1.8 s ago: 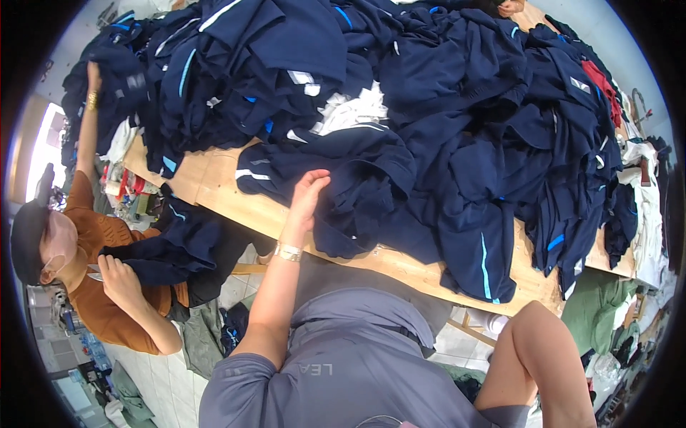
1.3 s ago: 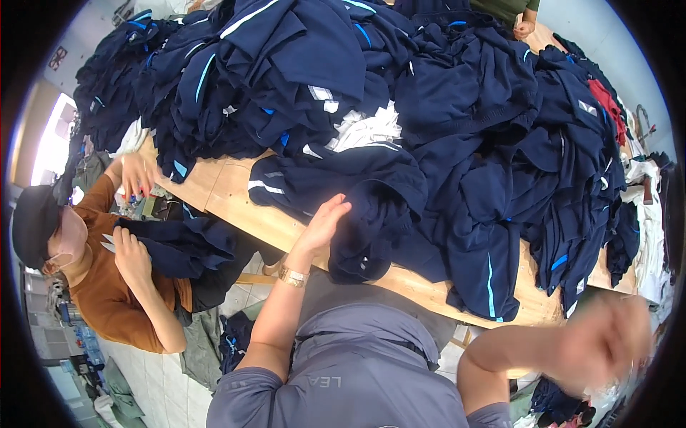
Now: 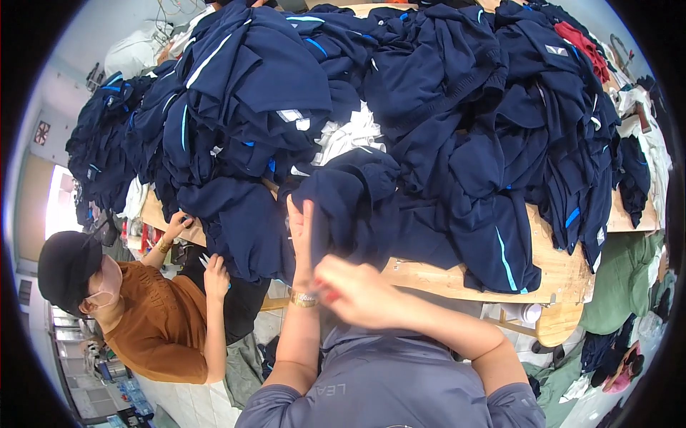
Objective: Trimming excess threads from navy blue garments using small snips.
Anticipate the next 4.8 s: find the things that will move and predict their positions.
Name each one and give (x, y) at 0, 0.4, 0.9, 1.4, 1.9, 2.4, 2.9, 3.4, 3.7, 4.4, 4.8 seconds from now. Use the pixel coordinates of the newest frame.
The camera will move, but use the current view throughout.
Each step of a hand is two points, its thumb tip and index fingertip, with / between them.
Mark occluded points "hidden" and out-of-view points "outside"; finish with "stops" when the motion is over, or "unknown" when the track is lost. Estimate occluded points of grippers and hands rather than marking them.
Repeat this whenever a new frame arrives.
red-handled thread snips: (325, 291) (294, 334) (296, 352) (395, 170) (434, 110) (384, 182) (376, 196) (483, 123) (439, 99) (416, 78) (461, 114)
navy shorts with white stripe: (348, 209) (333, 225) (335, 219) (338, 222) (370, 208) (344, 214) (318, 210) (374, 187) (393, 204) (369, 177) (359, 163)
left hand: (306, 199)/(310, 188) (301, 209)/(306, 199) (300, 219)/(303, 211) (292, 222)/(276, 216) (331, 179)/(348, 171) (293, 161)/(329, 157) (245, 174)/(264, 155) (289, 160)/(282, 146) (383, 185)/(350, 91) (282, 84)/(343, 92) (263, 100)/(286, 80)
right hand: (321, 295)/(323, 283) (312, 329)/(303, 316) (298, 329)/(287, 312) (378, 176)/(383, 175) (408, 126)/(407, 132) (369, 182)/(383, 174) (354, 211)/(364, 195) (459, 118)/(444, 121) (405, 109)/(398, 106) (383, 86)/(391, 105) (432, 117)/(425, 117)

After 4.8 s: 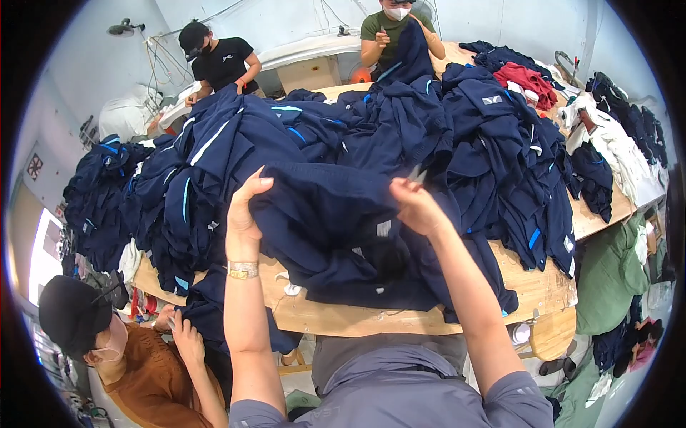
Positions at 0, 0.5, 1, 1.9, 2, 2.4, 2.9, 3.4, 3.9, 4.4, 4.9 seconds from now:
red-handled thread snips: (414, 180) (429, 133) (430, 131) (371, 166) (368, 171) (380, 162) (378, 187) (362, 151) (410, 126) (427, 243) hidden
navy shorts with white stripe: (338, 230) (353, 219) (360, 219) (304, 214) (300, 216) (328, 220) (331, 236) (352, 236) (355, 221) (359, 141) (422, 152)
left hand: (264, 183)/(279, 166) (271, 181)/(281, 168) (305, 185)/(310, 183) (237, 141)/(278, 130) (242, 134)/(280, 138) (267, 141)/(270, 136) (290, 154)/(291, 157) (342, 195)/(339, 183) (321, 204)/(338, 188) (321, 50)/(321, 37) (365, 80)/(341, 49)
right hand: (391, 187)/(386, 187) (416, 133)/(402, 142) (417, 128)/(402, 140) (344, 173)/(344, 178) (336, 183)/(342, 181) (358, 168)/(362, 178) (342, 198)/(360, 173) (329, 148)/(344, 151) (381, 128)/(399, 132) (411, 233)/(410, 234) (467, 154)/(464, 153)

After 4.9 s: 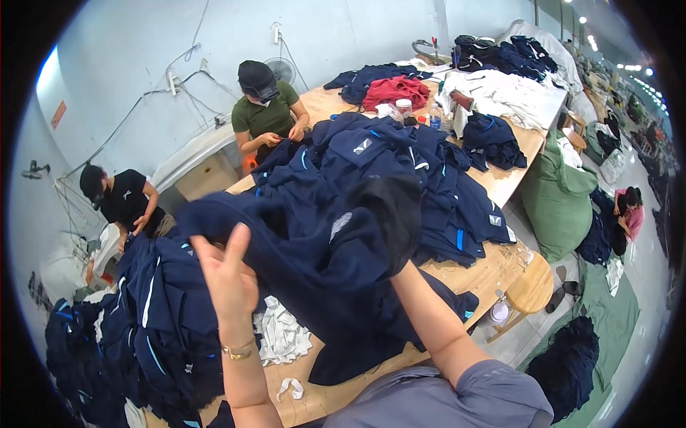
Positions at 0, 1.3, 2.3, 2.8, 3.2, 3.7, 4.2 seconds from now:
red-handled thread snips: hidden (332, 336) (323, 327) (343, 276) (379, 191) (329, 217) (388, 206)
navy shorts with white stripe: (316, 246) (320, 328) (316, 347) (321, 335) (299, 320) (338, 311) (362, 298)
left hand: (235, 227)/(205, 200) (279, 369)/(276, 351) (318, 372)/(298, 364) (276, 375)/(257, 365) (210, 376)/(196, 362) (280, 326)/(264, 324) (309, 324)/(302, 315)
right hand: (360, 214)/(357, 215) (330, 338)/(319, 336) (312, 332)/(316, 340) (345, 276)/(342, 273) (362, 203)/(372, 195) (343, 242)/(337, 233) (391, 227)/(390, 220)

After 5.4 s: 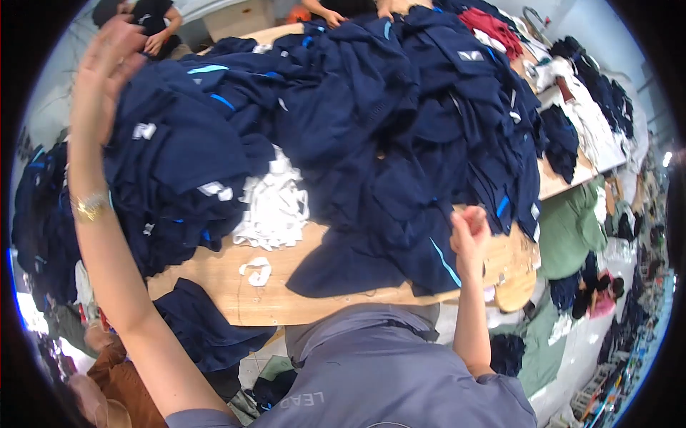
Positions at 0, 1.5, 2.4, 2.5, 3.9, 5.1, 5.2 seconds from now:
red-handled thread snips: (463, 217) hidden hidden hidden hidden (354, 267) (375, 245)
navy shorts: (397, 193) (435, 238) (341, 221) (349, 220) (355, 234) (328, 241) (322, 250)
left hand: (120, 36)/(129, 22) (381, 232)/(377, 218) (523, 418)/(519, 403) (520, 421)/(513, 405) (409, 304)/(401, 294) (284, 243)/(308, 259) (270, 232)/(307, 236)
right hand: (454, 214)/(465, 221) (503, 223)/(501, 228) (318, 207)/(324, 214) (327, 206)/(333, 213) (385, 227)/(380, 228) (360, 264)/(351, 252) (377, 236)/(369, 225)

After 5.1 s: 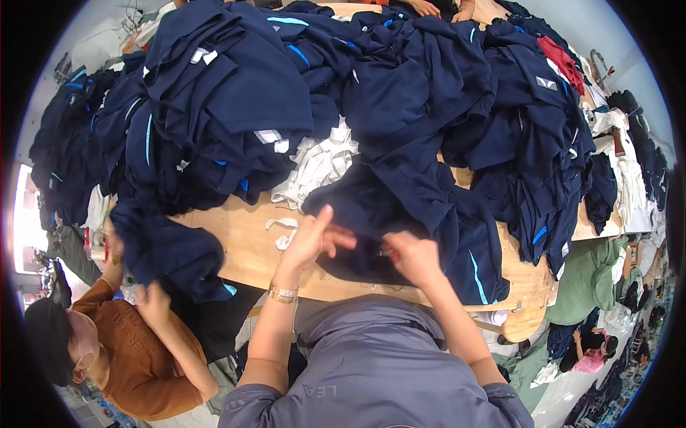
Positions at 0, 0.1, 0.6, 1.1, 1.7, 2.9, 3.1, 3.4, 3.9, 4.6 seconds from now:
red-handled thread snips: (388, 253) (418, 234) (412, 229) (408, 301) hidden (424, 209) (424, 210) (430, 212) (422, 215) (422, 205)
navy shorts: (370, 219) (366, 225) (393, 195) (394, 196) (427, 226) (407, 207) (407, 207) (406, 207) (408, 204) (401, 207)
left hand: (326, 210)/(344, 233) (319, 193)/(354, 207) (372, 196)/(402, 198) (363, 182)/(393, 187) (362, 187)/(381, 195) (389, 188)/(408, 192) (389, 193)/(406, 196) (395, 197)/(407, 199) (408, 213)/(411, 209) (383, 190)/(399, 192)
right hand: (394, 250)/(389, 237) (421, 226)/(417, 212) (405, 218)/(411, 199) (380, 288)/(384, 281) (388, 215)/(389, 206) (422, 218)/(436, 209) (421, 219)/(435, 209) (424, 220)/(436, 211) (420, 214)/(428, 206) (414, 213)/(431, 209)

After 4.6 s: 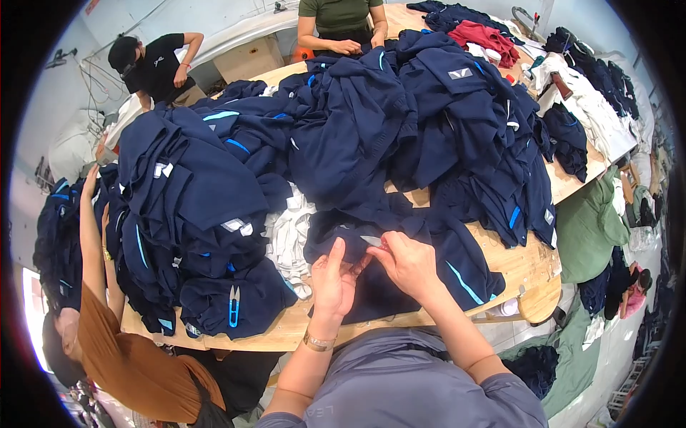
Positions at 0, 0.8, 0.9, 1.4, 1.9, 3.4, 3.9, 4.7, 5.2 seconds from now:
red-handled thread snips: (375, 242) (370, 243) (374, 243) (373, 248) (390, 251) (366, 247) (366, 247) (369, 247) (372, 246)
left hand: (335, 241)/(351, 238) (339, 244)/(356, 242) (339, 243)/(356, 242) (339, 244)/(352, 242) (326, 240)/(349, 236) (319, 244)/(347, 235) (321, 244)/(346, 238) (327, 250)/(350, 242) (326, 249)/(350, 240)
right hand: (370, 251)/(386, 242) (369, 253)/(387, 243) (370, 253)/(386, 244) (359, 252)/(365, 244) (363, 258)/(378, 258) (360, 258)/(381, 252) (359, 257)/(382, 252) (366, 257)/(385, 250) (368, 255)/(387, 249)

